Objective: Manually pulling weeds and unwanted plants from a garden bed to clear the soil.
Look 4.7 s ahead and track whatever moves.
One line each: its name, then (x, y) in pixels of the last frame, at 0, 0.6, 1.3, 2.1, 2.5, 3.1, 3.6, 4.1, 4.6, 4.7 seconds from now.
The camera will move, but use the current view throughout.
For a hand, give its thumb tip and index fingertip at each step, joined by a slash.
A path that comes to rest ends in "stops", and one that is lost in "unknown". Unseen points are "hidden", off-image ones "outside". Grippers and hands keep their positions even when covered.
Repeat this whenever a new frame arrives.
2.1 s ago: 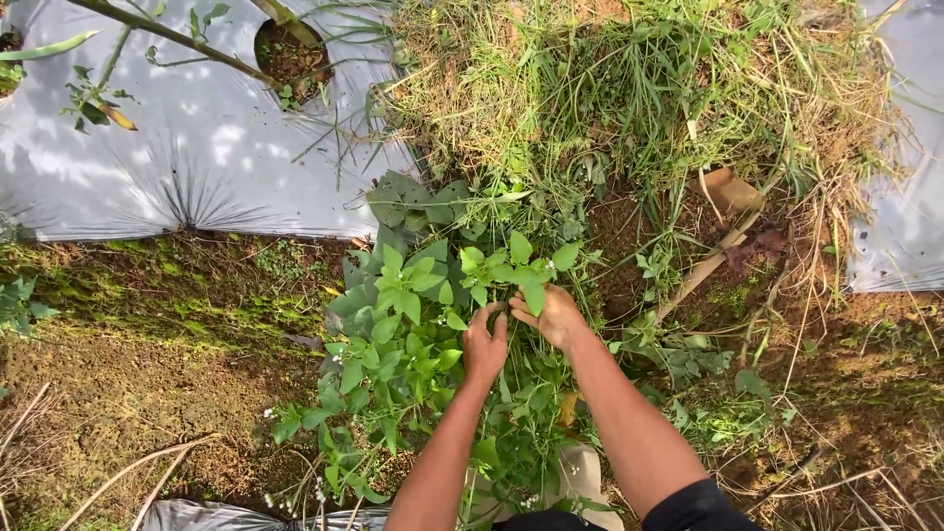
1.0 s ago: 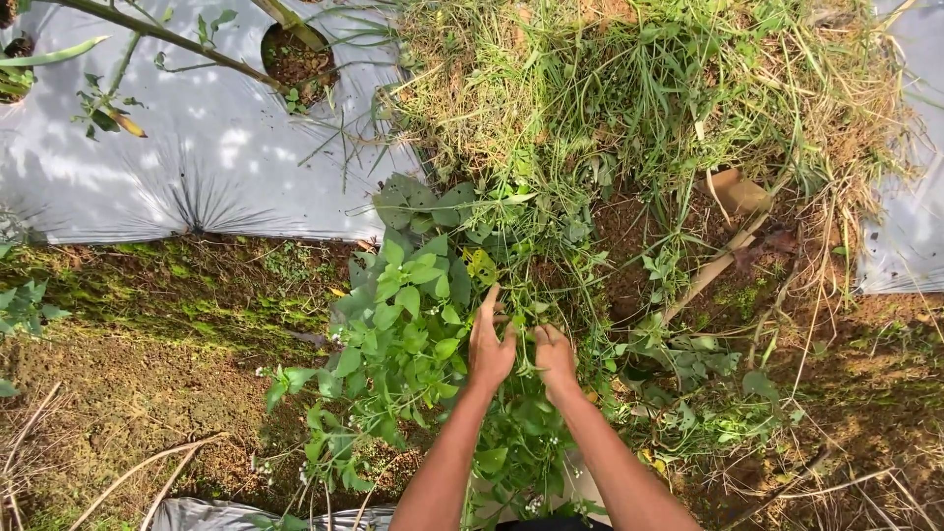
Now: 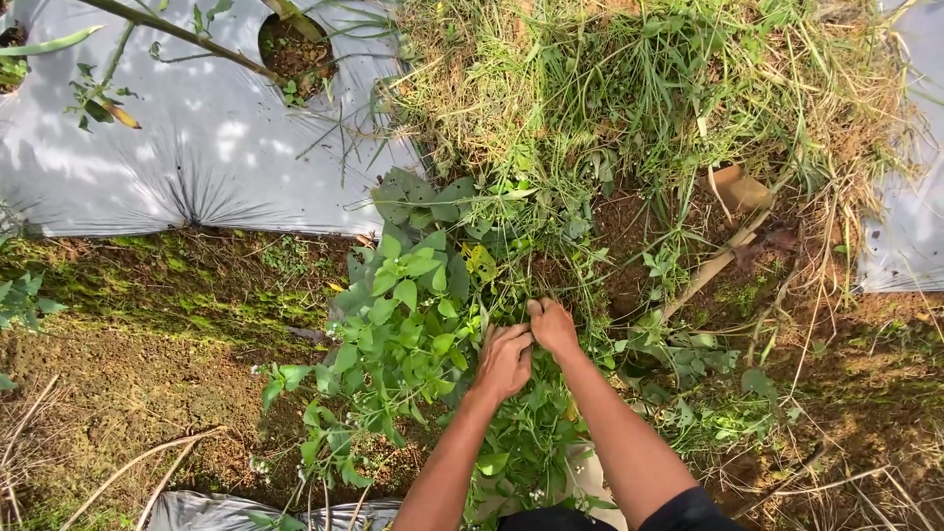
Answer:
left hand: (526, 349)/(538, 349) (501, 315)/(492, 300) (514, 327)/(516, 329) (539, 379)/(547, 352) (537, 388)/(541, 369) (545, 396)/(546, 376) (540, 334)/(534, 311) (536, 295)/(528, 278) (505, 277)/(507, 248) (506, 275)/(509, 245)
right hand: (530, 303)/(528, 315) (582, 344)/(587, 343) (518, 310)/(525, 310) (555, 364)/(552, 378) (532, 320)/(559, 316) (571, 331)/(594, 328) (570, 323)/(570, 343) (556, 324)/(561, 313) (594, 244)/(593, 231) (584, 250)/(610, 237)

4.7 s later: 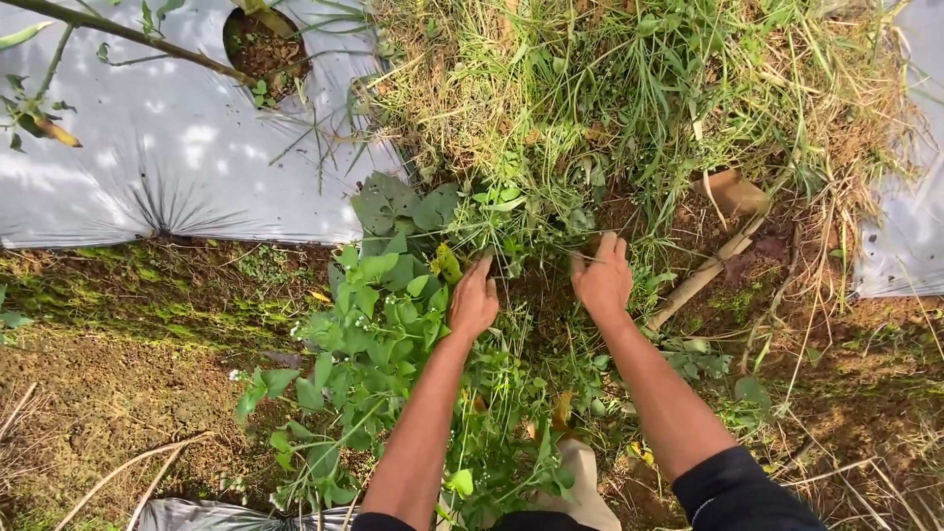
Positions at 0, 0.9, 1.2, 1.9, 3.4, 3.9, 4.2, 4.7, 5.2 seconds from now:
left hand: (491, 285)/(494, 253) (492, 302)/(494, 269) (494, 321)/(495, 292) (491, 370)/(494, 340) (440, 361)/(453, 324) (444, 356)/(456, 320) (469, 372)/(471, 353) (461, 398)/(458, 399) (480, 420)/(487, 392)
right hand: (573, 256)/(600, 242) (543, 270)/(545, 267) (533, 291)/(538, 293) (511, 319)/(510, 288) (475, 299)/(486, 309) (487, 328)/(488, 335) (516, 327)/(505, 333) (484, 317)/(486, 323) (503, 381)/(510, 387)

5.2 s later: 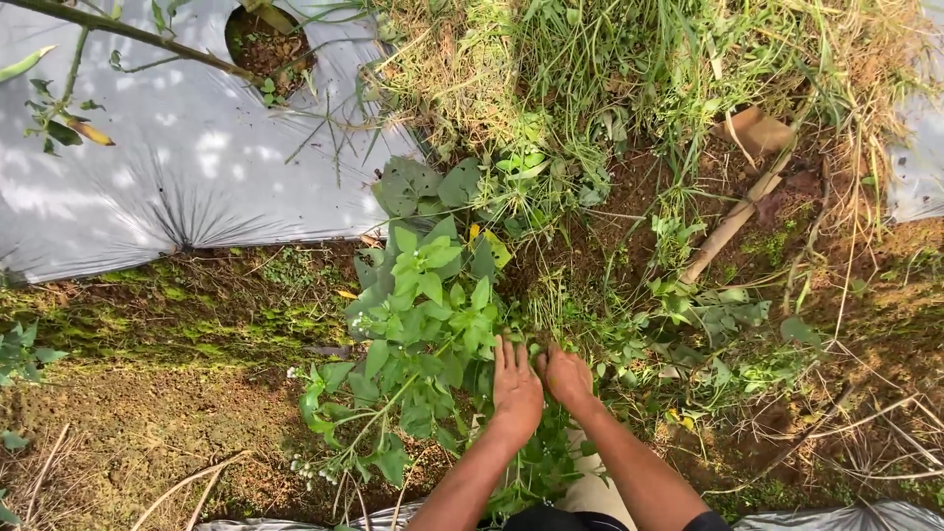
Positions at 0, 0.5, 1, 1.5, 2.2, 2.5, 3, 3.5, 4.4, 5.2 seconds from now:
thin weed with brown root clump: hidden hidden hidden hidden hidden hidden hidden (609, 293) (580, 307) (615, 313)
left hand: (526, 392)/(529, 366) (548, 415)/(536, 367) (555, 399)/(542, 356) (565, 386)/(556, 337) (572, 390)/(558, 349) (570, 390)/(557, 349) (571, 390)/(557, 348) (570, 391)/(558, 351) (582, 406)/(577, 381) (593, 408)/(594, 388)
right hand: (541, 355)/(548, 359) (568, 339)/(585, 326) (555, 286)/(560, 286) (611, 322)/(607, 329) (555, 291)/(563, 286) (583, 304)/(576, 309) (537, 300)/(557, 298) (597, 310)/(589, 323) (573, 319)/(566, 333) (599, 335)/(603, 336)

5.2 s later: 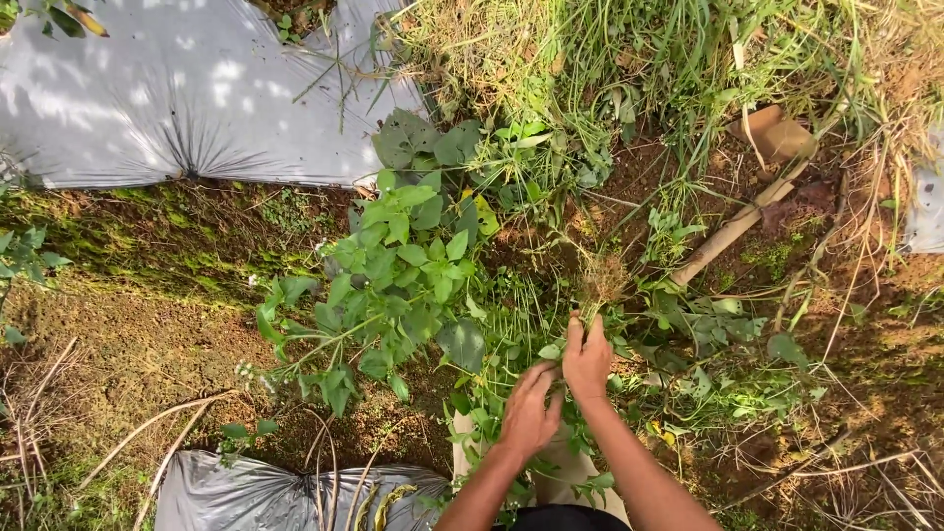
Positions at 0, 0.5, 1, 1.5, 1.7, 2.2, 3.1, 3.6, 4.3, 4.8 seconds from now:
thin weed with brown root clump: (594, 299) (540, 320) (539, 330) (539, 330) (539, 330) hidden hidden hidden hidden hidden
bunch of small weeds with soil-covered roots: hidden hidden hidden hidden hidden hidden (597, 297) (599, 328) (597, 339) (596, 319)
left hand: (557, 391)/(562, 373) (536, 416)/(527, 389) (507, 425)/(504, 397) (496, 439)/(505, 414) (507, 422)/(511, 397) (521, 395)/(517, 382) (517, 356)/(519, 348) (540, 385)/(541, 380) (571, 384)/(573, 366) (561, 346)/(568, 334)
right hand: (575, 320)/(581, 323) (527, 367)/(537, 344) (511, 387)/(522, 367) (510, 409)/(517, 393) (528, 361)/(551, 343) (542, 368)/(541, 342) (595, 292)/(593, 293) (593, 328)/(596, 324) (567, 374)/(573, 359) (574, 305)/(603, 291)

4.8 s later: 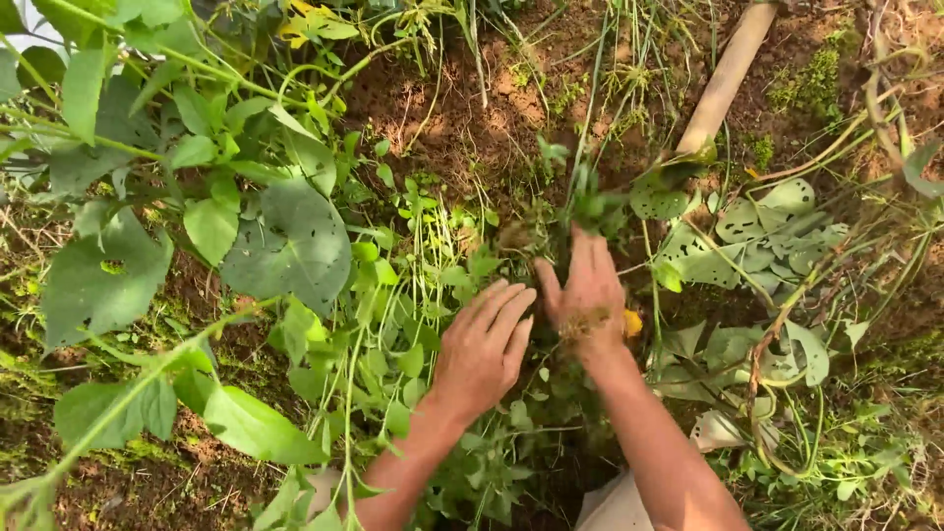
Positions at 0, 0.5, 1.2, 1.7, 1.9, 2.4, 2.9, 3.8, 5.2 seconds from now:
bunch of small weeds with soil-covered roots: (578, 280) (557, 302) (528, 281) hidden hidden hidden hidden hidden hidden
left hand: (528, 320)/(535, 289) (526, 342)/(534, 307) (503, 325)/(507, 282) (506, 321)/(508, 282) (504, 319)/(506, 279) (503, 319)/(505, 279) (499, 321)/(502, 281) (500, 326)/(504, 283) (495, 325)/(501, 291)
right hand: (533, 260)/(575, 227) (523, 364)/(519, 357) (522, 331)/(525, 338) (508, 213)/(542, 216) (520, 215)/(528, 232) (527, 261)/(563, 279) (522, 210)/(520, 207) (534, 238)/(539, 244) (545, 295)/(551, 312)

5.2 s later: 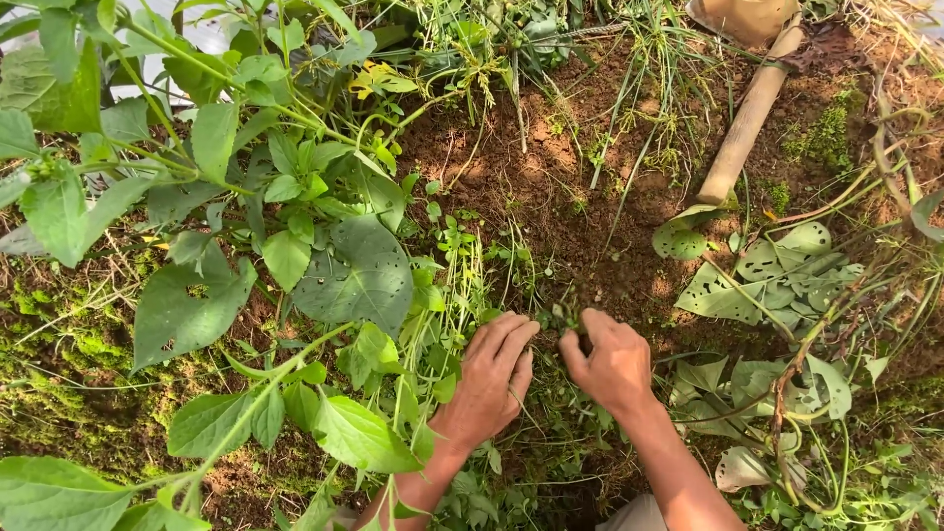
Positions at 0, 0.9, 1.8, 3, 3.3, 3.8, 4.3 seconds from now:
left hand: (530, 356)/(537, 323) (506, 336)/(493, 284) (511, 342)/(499, 277) (545, 362)/(511, 292) (529, 376)/(511, 298) (497, 377)/(512, 302) (494, 370)/(507, 300)
right hand: (574, 329)/(580, 345) (562, 307)/(559, 314) (546, 271)/(548, 278) (537, 349)/(541, 363) (528, 310)/(550, 326) (529, 263)/(536, 284) (527, 280)/(545, 301)

